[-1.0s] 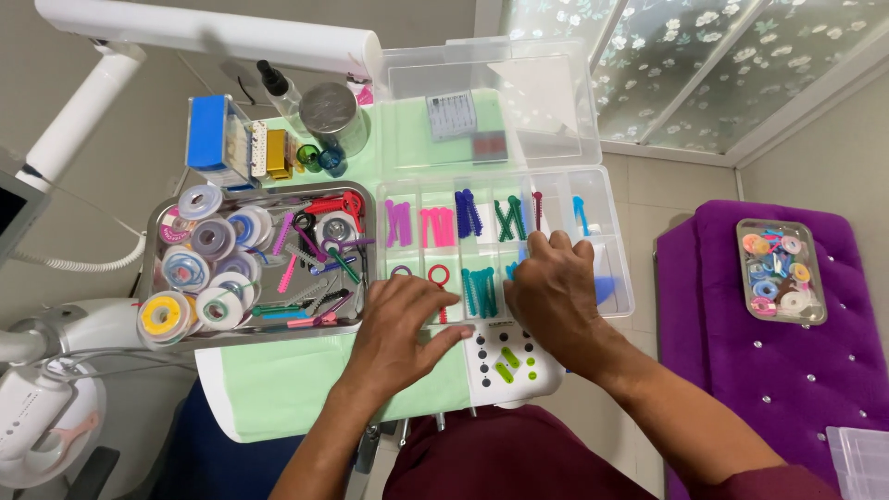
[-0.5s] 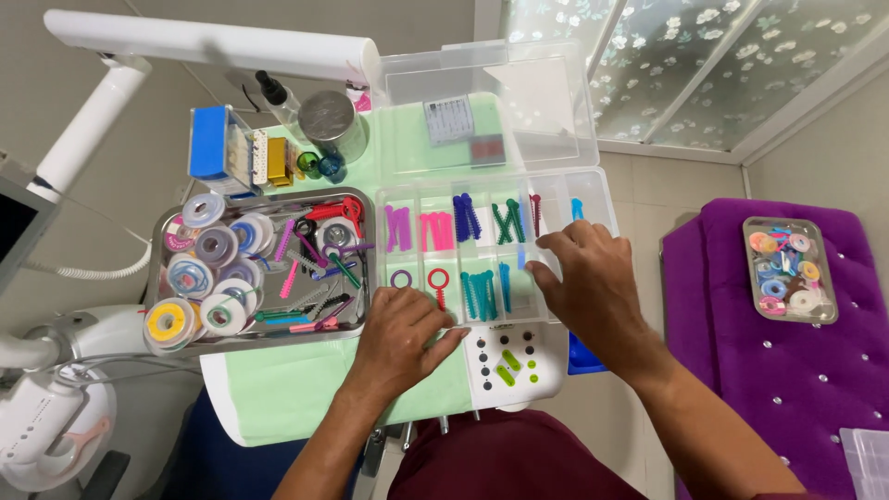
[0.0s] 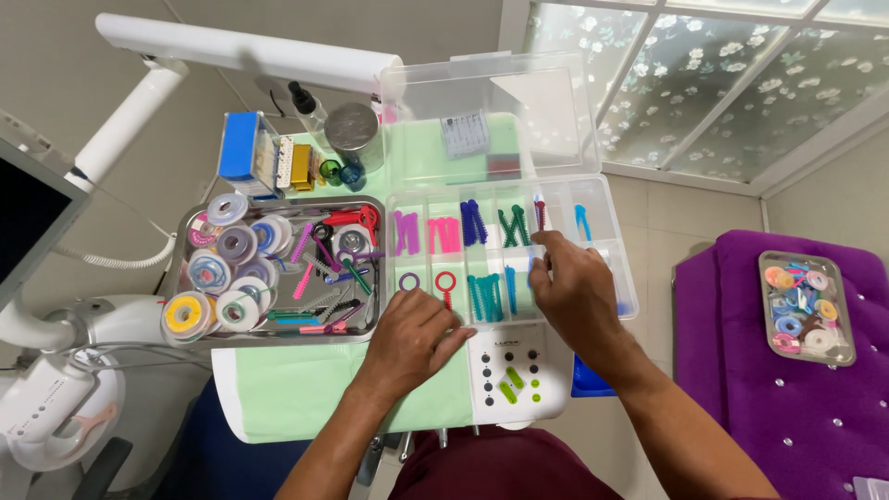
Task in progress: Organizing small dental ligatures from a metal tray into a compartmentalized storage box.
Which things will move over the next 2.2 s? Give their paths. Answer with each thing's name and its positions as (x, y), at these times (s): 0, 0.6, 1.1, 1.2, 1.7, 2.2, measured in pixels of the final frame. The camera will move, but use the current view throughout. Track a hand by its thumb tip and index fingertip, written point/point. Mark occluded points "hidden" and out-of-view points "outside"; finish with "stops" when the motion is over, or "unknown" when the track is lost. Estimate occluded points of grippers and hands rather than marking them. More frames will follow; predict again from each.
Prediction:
clear plastic storage box lid: (490, 119) (490, 119) (497, 127) (498, 123) (536, 121) (550, 122)
left hand: (471, 336)/(450, 332) (475, 338)/(455, 333) (494, 339)/(462, 321) (494, 334)/(462, 300) (472, 101)/(468, 59) (454, 129)/(465, 100)
right hand: (537, 261)/(535, 241) (542, 253)/(542, 244) (603, 124)/(595, 117) (594, 129)/(591, 109) (621, 121)/(605, 99) (474, 146)/(455, 111)

